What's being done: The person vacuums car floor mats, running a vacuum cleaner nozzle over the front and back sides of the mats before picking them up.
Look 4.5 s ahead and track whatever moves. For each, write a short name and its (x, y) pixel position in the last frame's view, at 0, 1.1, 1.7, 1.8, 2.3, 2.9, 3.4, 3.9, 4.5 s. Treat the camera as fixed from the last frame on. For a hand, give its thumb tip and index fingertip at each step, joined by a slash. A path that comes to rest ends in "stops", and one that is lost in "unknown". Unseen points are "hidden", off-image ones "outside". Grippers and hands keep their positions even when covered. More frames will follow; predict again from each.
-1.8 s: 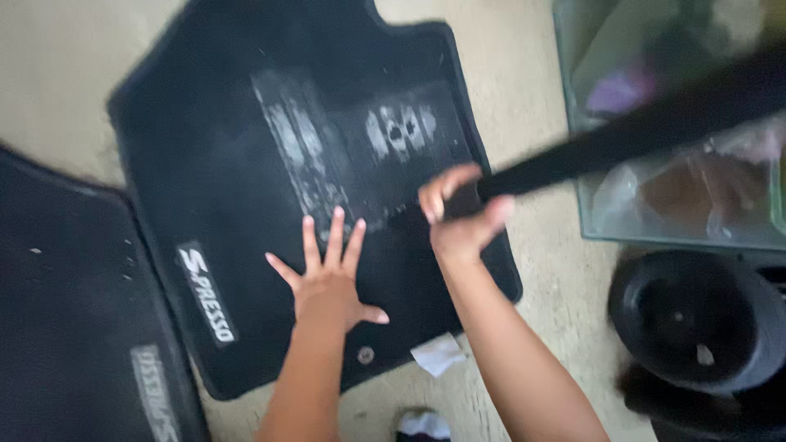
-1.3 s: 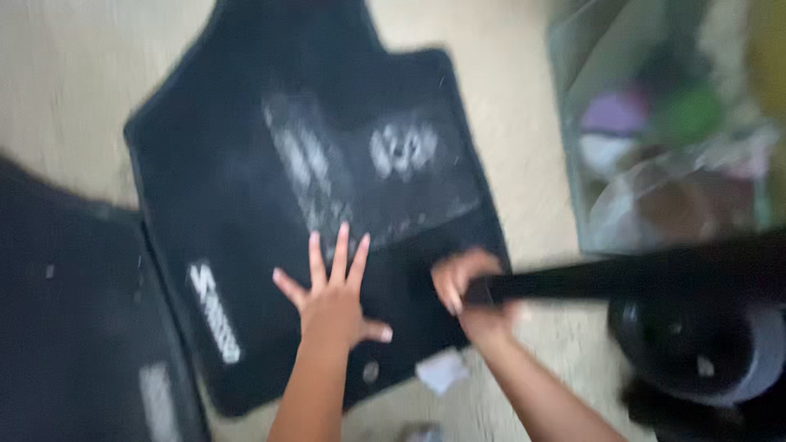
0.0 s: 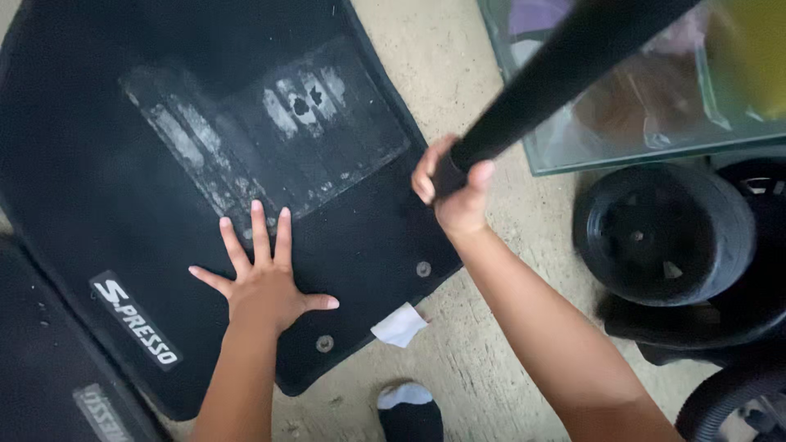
black car floor mat with worn heel pad and grey backing: (221, 172) (221, 172) (221, 172) (221, 172) (221, 172) (221, 172) (221, 172) (207, 157) outside
black vacuum wand with crevice nozzle: (540, 83) outside (572, 65) (611, 94) (592, 121) outside (509, 143) outside hidden
left hand: (339, 313)/(282, 215) (336, 316)/(281, 220) (336, 315)/(283, 215) (335, 318)/(283, 219) (335, 316)/(281, 215) (332, 312)/(299, 262) (386, 287)/(379, 275) (216, 265)/(233, 233) unknown
right hand: (495, 180)/(438, 178) (461, 101)/(417, 106) (472, 183)/(418, 180) (474, 199)/(421, 194) (458, 222)/(407, 222) (369, 150)/(338, 156) (422, 190)/(409, 187) outside/(661, 114) unknown

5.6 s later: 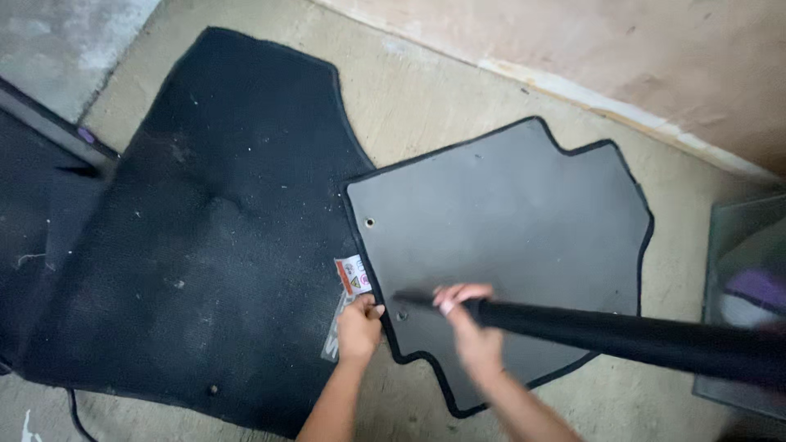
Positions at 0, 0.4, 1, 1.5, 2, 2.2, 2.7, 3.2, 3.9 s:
black car floor mat with worn heel pad and grey backing: (504, 252) (500, 238) (520, 218) (554, 244) stops
black vacuum wand with crevice nozzle: (577, 331) (564, 305) (590, 302) (604, 225) (538, 208) (548, 217) (562, 211) (587, 255) (635, 321)
left hand: (378, 306)/(373, 299) (366, 238)/(354, 208) (407, 254)/(414, 230) (397, 227)/(389, 215) (408, 232)/(402, 216) (407, 231)/(402, 216) (405, 233)/(401, 221) (403, 230)/(399, 217) (439, 258)/(425, 220)
right hand: (445, 303)/(460, 299) (453, 285)/(469, 277) (526, 301)/(533, 291) (503, 234)/(520, 223) (447, 217)/(458, 205) (456, 227)/(467, 214) (465, 239)/(472, 226) (482, 269)/(488, 261) (518, 362)/(531, 360)

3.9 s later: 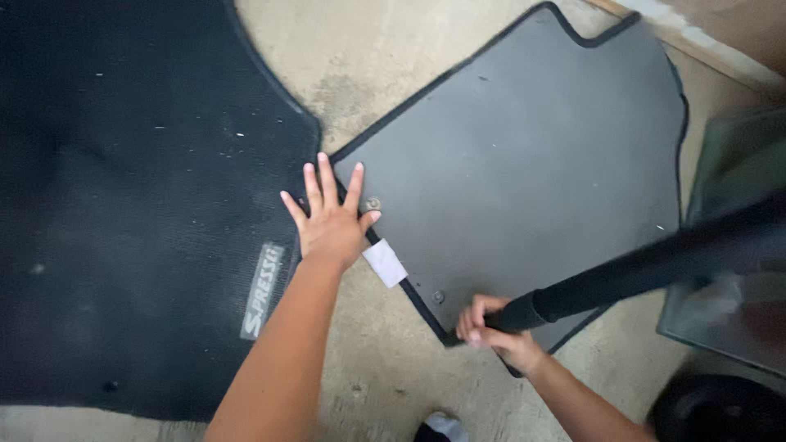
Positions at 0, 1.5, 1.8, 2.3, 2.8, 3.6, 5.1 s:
black vacuum wand with crevice nozzle: (602, 285) (595, 312) (671, 274) (661, 270) (669, 267) (648, 248) (593, 126)
left hand: (379, 214)/(359, 167) (398, 262)/(379, 209) (397, 263)/(378, 209) (399, 259)/(379, 208) (442, 311)/(454, 267) (401, 219)/(381, 175) (386, 208)/(361, 168)
right hand: (466, 335)/(481, 330) (459, 300)/(476, 304) (547, 272)/(553, 281) (519, 290)/(530, 297) (515, 296)/(527, 296) (503, 235)/(511, 238) (461, 107)/(469, 112)

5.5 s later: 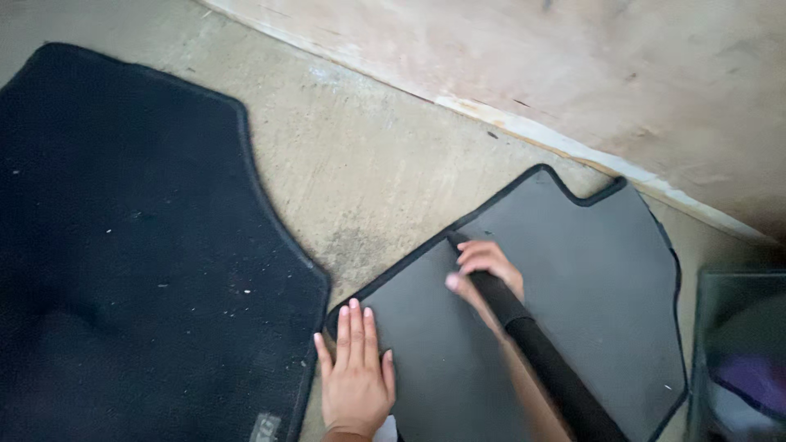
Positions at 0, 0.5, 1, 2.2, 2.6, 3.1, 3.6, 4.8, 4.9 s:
black vacuum wand with crevice nozzle: (540, 354) (459, 413) (530, 351) (641, 313) (646, 356) (589, 392) outside outside outside
left hand: (389, 354)/(363, 310) (386, 356)/(352, 314) (396, 357)/(375, 312) (391, 360)/(372, 318) (392, 358)/(373, 315) (393, 356)/(375, 313) (393, 353)/(378, 308) (454, 370)/(456, 337) (448, 370)/(450, 340)
right hand: (465, 265)/(477, 263) (421, 312)/(420, 300) (463, 257)/(466, 250) (559, 207)/(564, 201) (537, 254)/(541, 249) (494, 306)/(496, 300) (523, 372)/(525, 362) (585, 379)/(583, 369) (585, 386)/(590, 369)

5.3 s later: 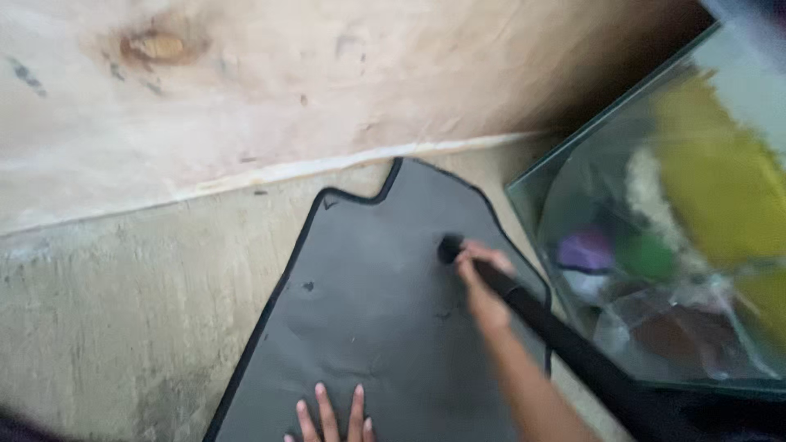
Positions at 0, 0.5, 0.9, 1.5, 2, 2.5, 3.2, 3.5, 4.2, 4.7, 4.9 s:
black vacuum wand with crevice nozzle: (547, 325) (547, 351) outside (704, 400) outside (695, 421) outside outside outside outside outside
left hand: (366, 413)/(355, 384) (364, 414)/(354, 385) (381, 408)/(361, 371) outside/(449, 407) outside/(454, 402) outside/(447, 404) outside/(453, 402) outside/(453, 399) outside/(447, 406) outside outside
right hand: (467, 257)/(468, 253) (475, 288)/(465, 295) (449, 408)/(455, 403) (579, 307)/(583, 303) (565, 356)/(561, 349) (548, 323)/(553, 321) (558, 379)/(559, 374) (554, 386)/(558, 381) (498, 428)/(500, 420) outside outside

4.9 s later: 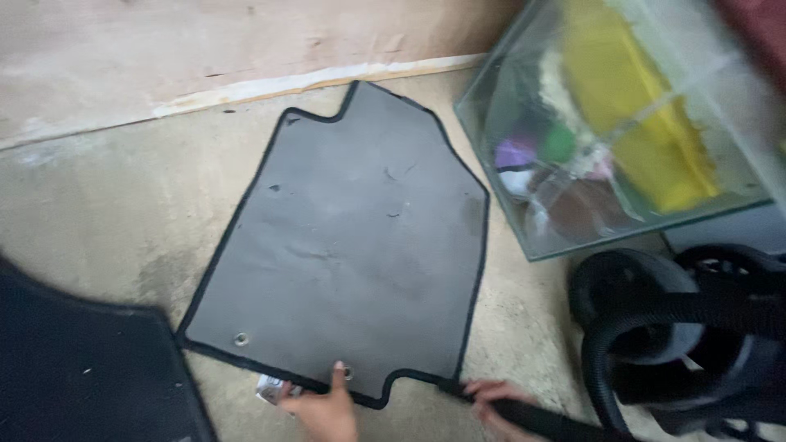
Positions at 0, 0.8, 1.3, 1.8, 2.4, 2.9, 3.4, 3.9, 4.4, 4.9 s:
black car floor mat with worn heel pad and grey backing: (344, 252) (16, 272) hidden hidden hidden hidden hidden hidden hidden hidden
black vacuum wand with crevice nozzle: (553, 424) (491, 345) (413, 423) stops
left hand: (340, 367)/(288, 387) outside unknown
right hand: (481, 406)/(482, 400) (388, 357)/(391, 354) outside unknown

